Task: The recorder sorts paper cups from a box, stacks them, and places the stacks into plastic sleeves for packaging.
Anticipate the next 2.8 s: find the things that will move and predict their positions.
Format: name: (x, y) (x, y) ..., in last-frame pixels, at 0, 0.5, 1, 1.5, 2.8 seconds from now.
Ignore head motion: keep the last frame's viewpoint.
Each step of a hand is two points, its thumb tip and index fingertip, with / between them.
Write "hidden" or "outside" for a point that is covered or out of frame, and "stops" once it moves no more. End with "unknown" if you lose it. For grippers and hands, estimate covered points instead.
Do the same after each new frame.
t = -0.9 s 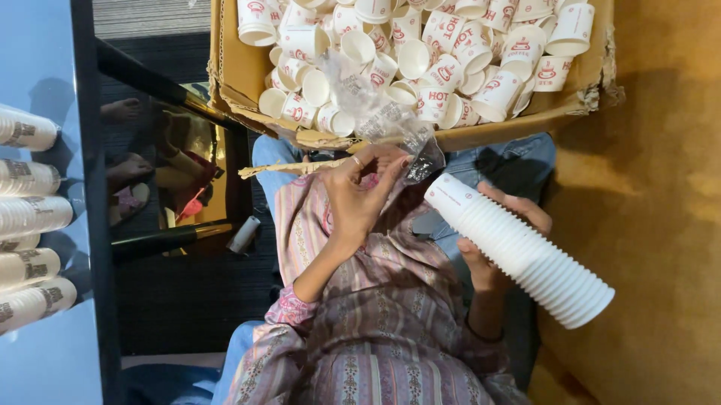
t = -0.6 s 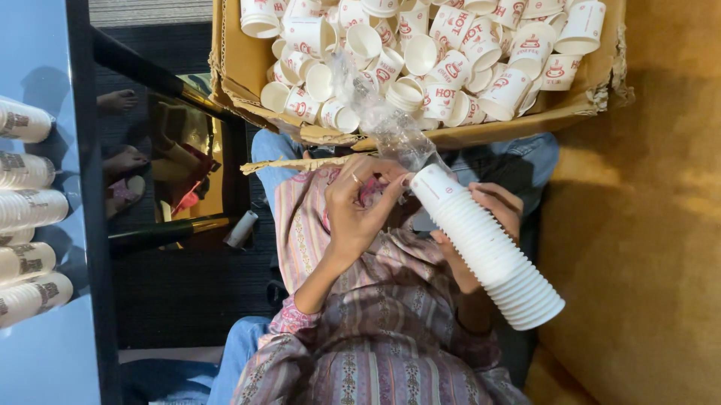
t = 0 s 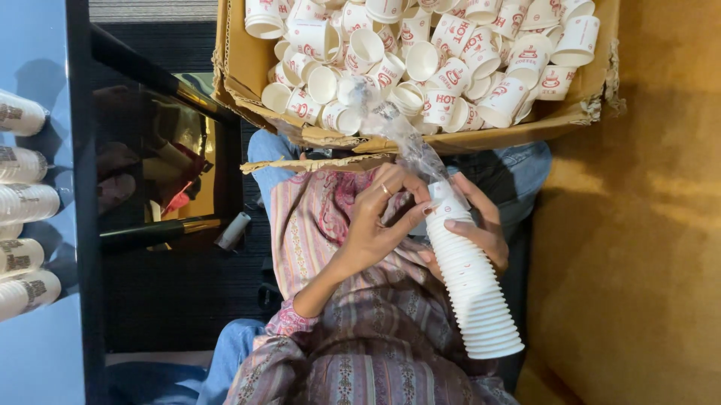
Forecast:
stack of white paper cups: (471, 273) (447, 280) (416, 313) (426, 282) (458, 147)
clear plastic sleeve: (403, 137) (471, 132) (463, 218) (465, 164) (462, 164)
left hand: (430, 208)/(422, 197) (432, 222)/(429, 210) (399, 281)/(398, 272) (406, 247)/(402, 239) (451, 279)/(458, 263)
right hand: (418, 246)/(452, 216) (422, 237)/(472, 216) (445, 302)/(449, 290) (431, 369)/(466, 254) (529, 189)/(531, 192)

